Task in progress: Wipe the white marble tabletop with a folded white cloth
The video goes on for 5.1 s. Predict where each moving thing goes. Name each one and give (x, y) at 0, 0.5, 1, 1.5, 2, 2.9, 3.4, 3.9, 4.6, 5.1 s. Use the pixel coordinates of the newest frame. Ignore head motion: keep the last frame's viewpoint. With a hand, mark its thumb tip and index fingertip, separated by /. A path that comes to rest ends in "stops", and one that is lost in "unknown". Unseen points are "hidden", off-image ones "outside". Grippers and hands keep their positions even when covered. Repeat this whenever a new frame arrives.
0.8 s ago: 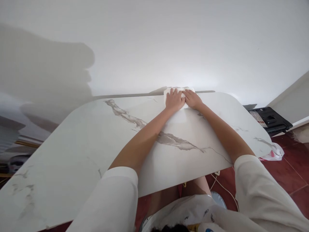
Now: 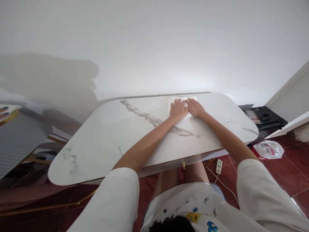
folded white cloth: (183, 106) (183, 117) (183, 134) (189, 137) (189, 119) (179, 102) (180, 98) (184, 100) (187, 114) (188, 130)
left hand: (185, 107)/(185, 102) (185, 117)/(185, 111) (184, 132)/(183, 122) (196, 137)/(193, 126) (195, 120)/(191, 113) (183, 101)/(181, 98) (184, 97)/(183, 94) (188, 99)/(186, 96) (190, 114)/(189, 107) (193, 128)/(190, 119)
right hand: (188, 106)/(185, 101) (189, 116)/(185, 110) (188, 130)/(184, 121) (197, 135)/(192, 125) (195, 118)/(191, 112) (184, 101)/(180, 97) (185, 97)/(182, 93) (189, 99)/(186, 95) (191, 112)/(189, 106) (194, 126)/(190, 118)

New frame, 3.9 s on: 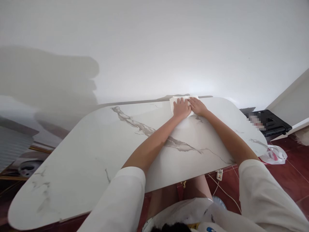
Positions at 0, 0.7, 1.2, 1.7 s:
folded white cloth: (184, 106) (187, 122) (189, 142) (197, 150)
left hand: (188, 105)/(186, 101) (191, 123)/(190, 115) (195, 141)/(191, 129) (206, 153)/(200, 138)
right hand: (190, 104)/(186, 100) (192, 120)/(189, 113) (196, 138)/(191, 128) (206, 148)/(199, 136)

